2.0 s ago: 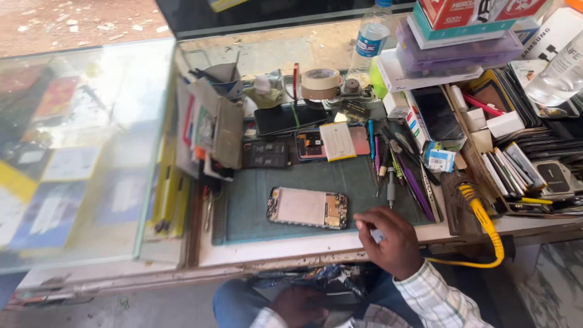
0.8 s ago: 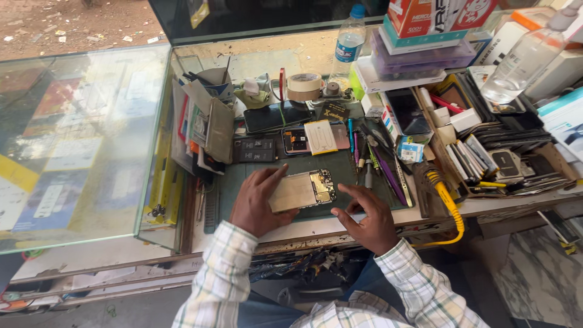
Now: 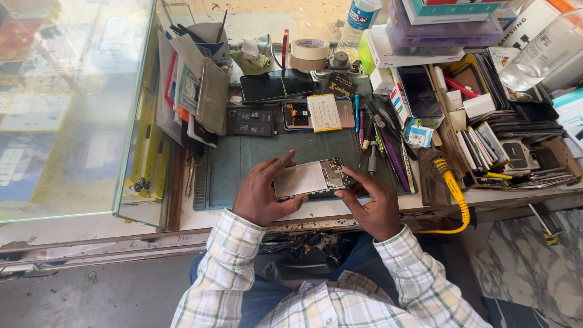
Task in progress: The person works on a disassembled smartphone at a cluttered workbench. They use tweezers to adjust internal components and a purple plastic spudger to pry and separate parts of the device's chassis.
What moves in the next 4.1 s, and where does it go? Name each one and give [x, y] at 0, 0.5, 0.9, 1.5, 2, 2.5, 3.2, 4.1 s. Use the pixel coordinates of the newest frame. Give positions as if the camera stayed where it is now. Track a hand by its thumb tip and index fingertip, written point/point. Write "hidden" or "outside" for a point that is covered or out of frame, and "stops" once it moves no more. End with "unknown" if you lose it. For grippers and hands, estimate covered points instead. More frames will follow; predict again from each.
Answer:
disassembled smartphone chassis: [308, 179] [311, 181] [315, 179] [330, 170] [333, 154] [317, 154] [274, 148] [258, 152]
left hand: [303, 200]/[291, 149] [309, 209]/[306, 157] [321, 203]/[332, 165] [335, 203]/[346, 154] [345, 167]/[341, 132] [333, 149]/[310, 143] [237, 148]/[240, 147] [213, 157]/[217, 156]
right hand: [336, 194]/[344, 166] [337, 194]/[344, 167] [339, 194]/[346, 166] [347, 181]/[342, 171] [350, 163]/[345, 152] [321, 173]/[326, 156] [305, 197]/[309, 190] [324, 151]/[329, 147]

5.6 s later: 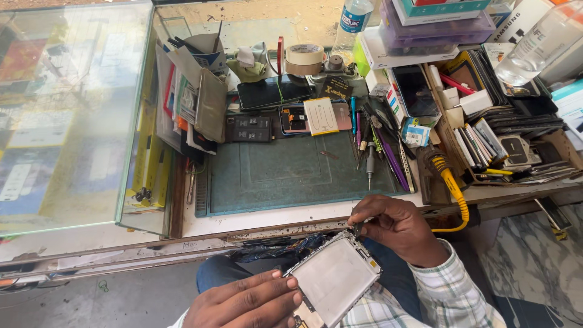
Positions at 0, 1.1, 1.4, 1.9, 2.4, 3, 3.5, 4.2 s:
disassembled smartphone chassis: [330, 281] [328, 286] [324, 283] [322, 283] [321, 282] [326, 277] [303, 185] [300, 172]
left hand: [292, 311]/[292, 292] [290, 320]/[294, 300] [291, 319]/[291, 299] [295, 316]/[291, 298] [292, 316]/[290, 299] [288, 311]/[287, 293] [264, 195]/[261, 188] [266, 175]/[260, 167]
right hand: [361, 232]/[356, 219] [366, 235]/[359, 229] [365, 243]/[359, 234] [354, 249]/[350, 239] [358, 254]/[351, 241] [381, 259]/[358, 233] [345, 186]/[344, 167] [331, 173]/[334, 157]

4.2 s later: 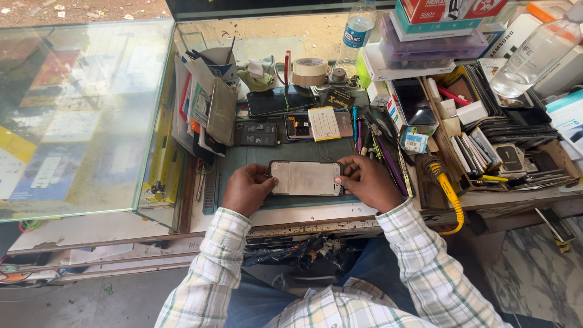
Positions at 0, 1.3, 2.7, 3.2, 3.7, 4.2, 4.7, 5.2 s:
silver metal tweezers: [404, 172] [404, 172] [403, 159] [410, 149] [360, 178] [349, 166] [302, 164] [304, 179]
left hand: [274, 181]/[268, 173] [281, 185]/[267, 175] [277, 191]/[273, 191] [279, 192]/[272, 192] [284, 190]/[264, 196] [291, 199]/[260, 197] [288, 199]/[265, 188] [288, 202]/[262, 181]
right hand: [336, 181]/[339, 166] [337, 182]/[340, 168] [402, 157]/[405, 152] [412, 153]/[410, 145] [367, 170]/[359, 155] [332, 166]/[321, 148] [284, 169]/[280, 164] [286, 185]/[287, 182]

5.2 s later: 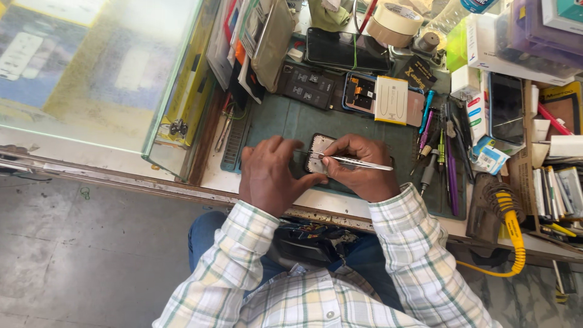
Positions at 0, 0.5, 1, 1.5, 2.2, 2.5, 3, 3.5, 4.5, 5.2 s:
silver metal tweezers: [353, 162] [352, 164] [345, 176] [349, 172] [357, 161] [354, 156] [395, 170] [434, 185] [425, 189] [424, 198]
left hand: [324, 183]/[299, 147] [321, 190]/[306, 145] [319, 187]/[305, 147] [317, 181]/[306, 147] [327, 198]/[303, 147] [326, 197]/[308, 146] [330, 196]/[309, 147] [328, 178]/[310, 146] [329, 178]/[311, 147] [337, 231]/[347, 167]
right hand: [326, 161]/[329, 158] [323, 163]/[327, 158] [320, 170]/[325, 162] [322, 171]/[325, 164] [328, 169]/[336, 159] [326, 168]/[336, 158] [369, 181]/[378, 173] [401, 195]/[411, 186] [404, 176]/[415, 172] [405, 183]/[414, 179]

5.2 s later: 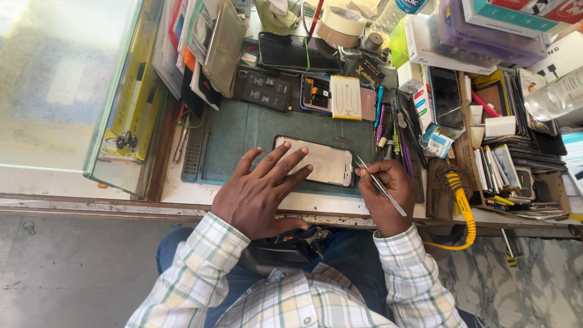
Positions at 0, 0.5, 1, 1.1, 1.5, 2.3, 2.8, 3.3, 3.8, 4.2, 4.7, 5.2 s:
silver metal tweezers: [382, 187] [376, 178] [371, 164] [366, 162] [324, 152] [309, 144] [305, 144] [335, 149] [431, 157] [442, 174] [442, 174] hidden
right hand: [364, 174]/[371, 170] [360, 166]/[369, 163] [349, 157]/[357, 156] [344, 157]/[352, 155] [307, 147]/[315, 142] [294, 140]/[302, 136] [286, 141]/[293, 139] [301, 140]/[307, 136] [399, 158]/[410, 165] [394, 169]/[407, 157] [340, 133]/[333, 125] [330, 126]/[328, 120]

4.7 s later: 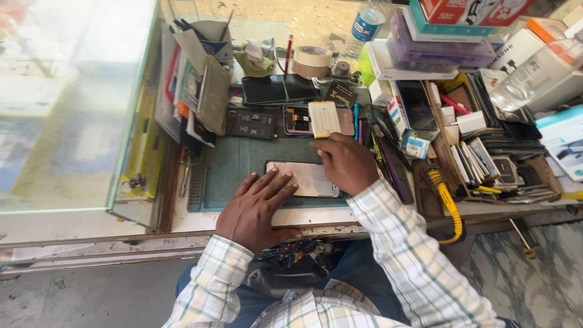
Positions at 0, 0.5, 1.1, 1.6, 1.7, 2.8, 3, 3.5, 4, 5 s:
left hand: [298, 239]/[296, 181] [294, 239]/[290, 184] [294, 241]/[290, 186] [295, 239]/[289, 183] [295, 239]/[289, 183] [294, 240]/[289, 182] [292, 238]/[289, 184] [294, 239]/[289, 183] [295, 238]/[288, 183] [266, 168]/[246, 159]
right hand: [321, 152]/[315, 146] [312, 147]/[311, 142] [306, 144]/[310, 144] [310, 141]/[312, 141] [310, 140]/[313, 138] [325, 144]/[321, 141] [311, 149]/[306, 147] [326, 147]/[326, 143] [323, 143]/[325, 139] [275, 188]/[274, 183]

